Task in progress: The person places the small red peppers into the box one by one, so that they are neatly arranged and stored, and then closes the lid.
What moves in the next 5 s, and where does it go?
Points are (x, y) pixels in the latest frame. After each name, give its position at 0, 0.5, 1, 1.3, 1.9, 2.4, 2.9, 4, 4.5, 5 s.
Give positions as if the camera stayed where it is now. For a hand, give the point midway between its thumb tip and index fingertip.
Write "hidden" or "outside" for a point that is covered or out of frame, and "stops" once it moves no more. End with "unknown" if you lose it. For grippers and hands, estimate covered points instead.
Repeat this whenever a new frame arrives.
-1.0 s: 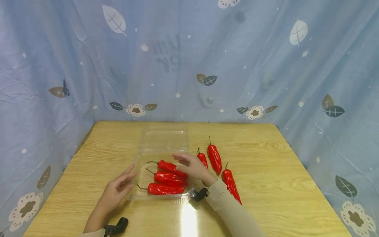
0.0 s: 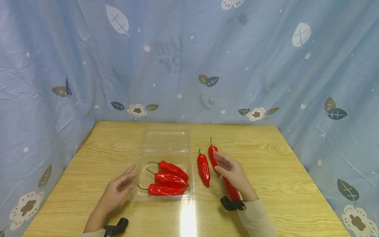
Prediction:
small red pepper: (232, 189) (232, 189) (232, 189) (232, 189) (232, 185) (233, 186) (233, 184) (234, 179) (226, 179) (217, 177)
right hand: (215, 161) (235, 174) (236, 183) (234, 184) (232, 185) (232, 185) (234, 184) (236, 182) (229, 181) (219, 179)

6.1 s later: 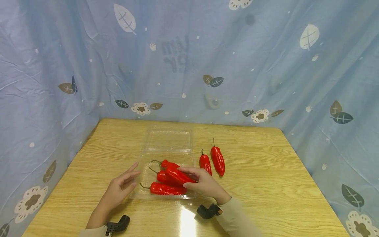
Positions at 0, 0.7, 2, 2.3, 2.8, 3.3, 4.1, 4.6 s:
small red pepper: (179, 176) (171, 181) stops
right hand: (180, 178) (172, 184) (170, 182) (171, 179) (178, 173) (199, 159) (225, 156) (221, 158)

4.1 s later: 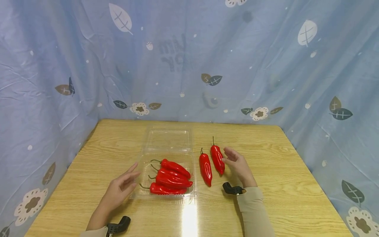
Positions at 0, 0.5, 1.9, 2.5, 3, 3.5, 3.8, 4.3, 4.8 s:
small red pepper: (217, 159) (217, 159) (220, 157) (221, 155) (217, 153) (210, 153) (202, 156) (190, 162) (183, 164)
right hand: (224, 155) (221, 157) (224, 157) (224, 155) (220, 153) (213, 153) (205, 156) (193, 161) (184, 164)

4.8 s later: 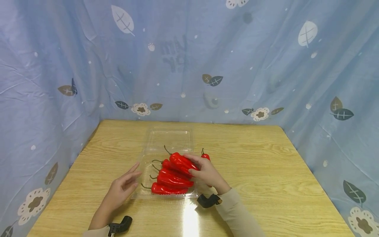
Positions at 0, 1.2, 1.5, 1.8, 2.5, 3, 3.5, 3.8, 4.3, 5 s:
small red pepper: (184, 164) (175, 167) stops
small red pepper: (205, 159) (205, 159) (205, 159) (205, 159) (205, 159) (205, 159) (205, 159) (205, 159) (205, 159) (207, 168)
right hand: (185, 164) (177, 168) (177, 169) (177, 168) (177, 166) (183, 160) (198, 158) (205, 159) (211, 161) (208, 165)

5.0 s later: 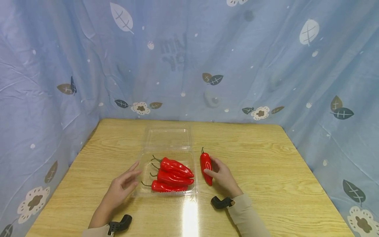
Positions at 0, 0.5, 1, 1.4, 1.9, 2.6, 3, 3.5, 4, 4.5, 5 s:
small red pepper: (207, 168) (208, 167) (209, 167) (209, 165) (207, 162) (196, 154) (186, 152) (180, 153) (177, 155) stops
right hand: (208, 164) (209, 164) (211, 164) (211, 163) (208, 160) (196, 153) (187, 152) (180, 153) (176, 155) stops

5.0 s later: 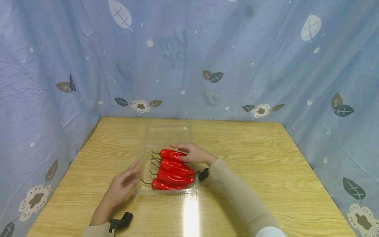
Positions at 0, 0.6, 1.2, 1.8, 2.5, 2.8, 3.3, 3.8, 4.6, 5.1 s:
clear plastic box lid: (169, 135) (169, 135) (169, 135) (169, 135) (169, 133) (170, 128) (168, 125) (167, 125) (167, 132) (167, 143)
right hand: (176, 153) (191, 142) (195, 136) (194, 136) (194, 135) (194, 133) (195, 132) (195, 133) (198, 143) (199, 153)

